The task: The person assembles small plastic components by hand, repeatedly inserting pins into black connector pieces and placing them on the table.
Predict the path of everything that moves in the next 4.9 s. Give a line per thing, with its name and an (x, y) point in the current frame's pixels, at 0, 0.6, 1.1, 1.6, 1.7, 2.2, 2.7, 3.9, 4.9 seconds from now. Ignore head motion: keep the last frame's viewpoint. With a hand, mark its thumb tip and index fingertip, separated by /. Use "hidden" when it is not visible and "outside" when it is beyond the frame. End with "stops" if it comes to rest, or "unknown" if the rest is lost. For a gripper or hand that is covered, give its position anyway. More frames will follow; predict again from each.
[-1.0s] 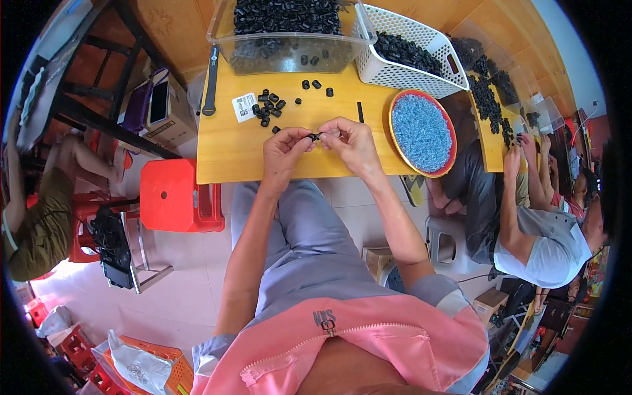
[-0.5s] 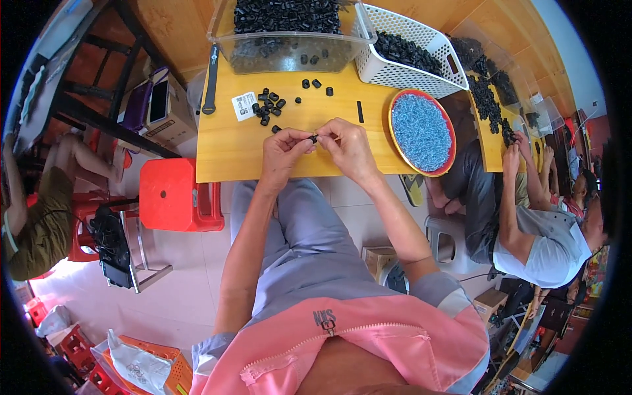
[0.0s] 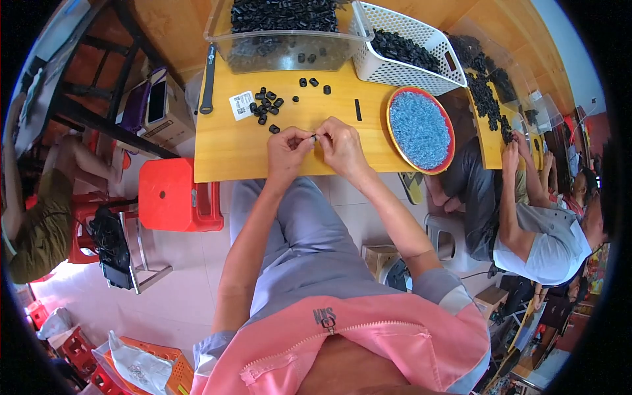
black plastic connector: (315, 136) (317, 134) (324, 122) hidden hidden hidden hidden hidden hidden
black plastic connector: (327, 89) (327, 89) (327, 89) (327, 89) (327, 89) (327, 89) hidden (315, 139) (309, 135)
left hand: (312, 139)/(312, 136) (313, 135)/(312, 133) (307, 131)/(308, 132) (308, 134)/(308, 134) (307, 134)/(308, 134) (328, 98)/(320, 91) (331, 99)/(331, 93) (315, 144)/(309, 133) (309, 139)/(307, 131)
right hand: (323, 136)/(322, 134) (316, 140)/(319, 126) (333, 125)/(334, 113) (349, 121)/(351, 113) (340, 135)/(343, 127) (346, 132)/(349, 132) (347, 131)/(350, 132) (320, 139)/(323, 137) (327, 118)/(323, 111)

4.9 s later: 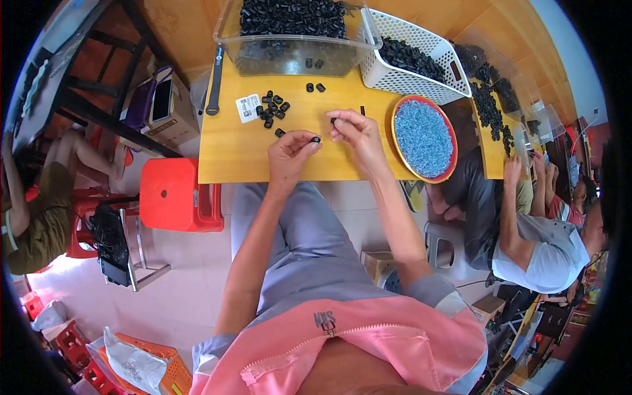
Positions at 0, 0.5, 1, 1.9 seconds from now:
right hand: (334, 124)/(330, 117) (328, 141)/(325, 136) (325, 143)/(325, 142) (321, 147)/(324, 134)

